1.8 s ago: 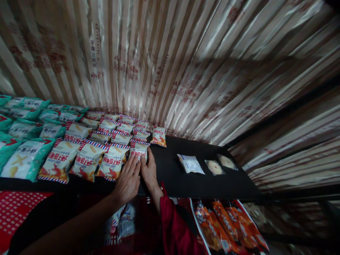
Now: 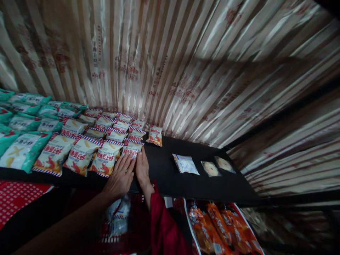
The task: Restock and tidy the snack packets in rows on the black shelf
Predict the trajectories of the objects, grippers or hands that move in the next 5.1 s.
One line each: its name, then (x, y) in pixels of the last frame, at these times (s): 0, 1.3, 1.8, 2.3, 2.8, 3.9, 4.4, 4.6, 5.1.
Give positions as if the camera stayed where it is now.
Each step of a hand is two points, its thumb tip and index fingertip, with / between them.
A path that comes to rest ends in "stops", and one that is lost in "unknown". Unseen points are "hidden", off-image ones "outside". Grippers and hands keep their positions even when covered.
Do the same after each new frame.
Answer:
white and red shrimp snack packet with striped edges: hidden hidden hidden hidden (102, 213) (103, 208) (107, 206) (104, 206) (106, 209)
left hand: (132, 173)/(136, 159) (134, 177)/(138, 163) (133, 179)/(139, 167) (116, 224)/(123, 214) (103, 232)/(98, 213) (98, 212)/(101, 210) (104, 214)/(107, 205) (104, 215)/(103, 210) (100, 216)/(103, 204)
right hand: (141, 152)/(142, 147) (151, 147)/(152, 142) (145, 155)/(146, 148) (135, 209)/(131, 200) (104, 233)/(100, 226) unknown

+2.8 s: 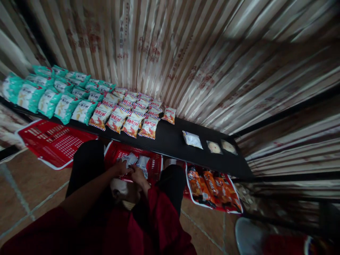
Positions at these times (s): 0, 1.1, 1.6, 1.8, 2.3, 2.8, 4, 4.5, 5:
white and red shrimp snack packet with striped edges: (129, 161) (131, 157) (132, 156) (130, 157) (133, 157) (136, 163) (145, 152) (147, 149) (149, 149)
left hand: (130, 171)/(125, 162) (128, 158)/(129, 158) (131, 160)/(132, 157) (131, 161)/(130, 159) (130, 159)/(130, 155) (132, 167)/(137, 156) (136, 151)/(132, 146) (141, 149)/(134, 143) (144, 150)/(139, 144)

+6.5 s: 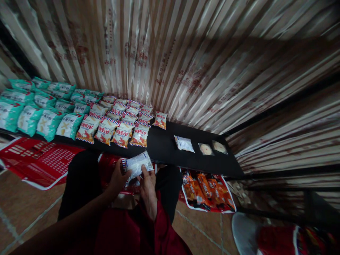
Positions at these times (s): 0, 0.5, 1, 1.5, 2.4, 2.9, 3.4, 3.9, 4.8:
white and red shrimp snack packet with striped edges: (138, 165) (137, 166) (138, 169) (137, 171) (133, 175) (129, 175) (131, 172) (136, 164) (137, 158)
left hand: (130, 169)/(123, 158) (129, 171)/(133, 165) (129, 175)/(136, 166) (131, 183)/(134, 167) (132, 173)/(135, 170) (133, 167)/(128, 171) (130, 161)/(132, 163) (135, 163)/(137, 160) (135, 159)/(135, 160)
right hand: (143, 165)/(146, 166) (140, 166)/(144, 165) (141, 166)/(144, 167) (140, 164)/(143, 167) (141, 166)/(145, 159) (129, 178)/(131, 173) (132, 173)/(133, 171) (137, 164)/(137, 163) (140, 162)/(138, 161)

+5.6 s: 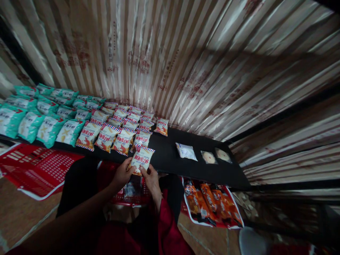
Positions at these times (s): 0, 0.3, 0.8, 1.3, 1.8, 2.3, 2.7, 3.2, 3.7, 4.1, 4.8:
white and red shrimp snack packet with striped edges: (141, 160) (142, 156) (144, 150) (142, 147) (142, 146) (142, 145) (143, 147) (143, 144) (143, 143) stops
right hand: (141, 168)/(141, 165) (141, 163)/(141, 160) (144, 156)/(144, 154) (142, 153)/(143, 150) (141, 151)/(151, 145) (142, 148)/(148, 143) (143, 149)/(146, 144) (143, 145)/(147, 140) unknown

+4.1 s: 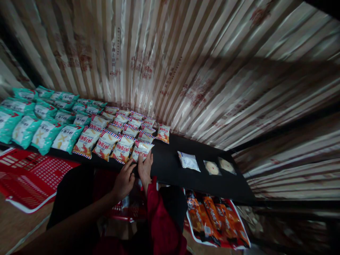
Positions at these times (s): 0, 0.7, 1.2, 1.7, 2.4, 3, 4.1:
right hand: (141, 155)/(148, 150) (139, 155)/(146, 149) (148, 152)/(151, 146) (147, 152)/(147, 147) (149, 149)/(151, 145) (150, 147)/(149, 143) (146, 155)/(147, 150)

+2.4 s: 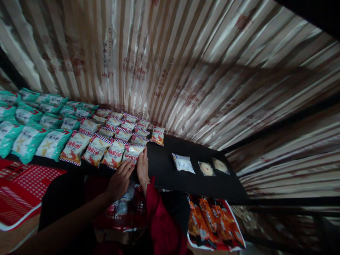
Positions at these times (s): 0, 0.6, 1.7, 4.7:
white-backed snack packet with striped edges: (123, 206) (123, 206) (123, 206) (120, 195)
left hand: (127, 178)/(135, 168) (128, 177)/(135, 167) (127, 178)/(134, 165) (117, 187)/(115, 186)
right hand: (142, 153)/(145, 148) (143, 151)/(142, 146) (139, 159)/(141, 154) (118, 200)/(118, 197)

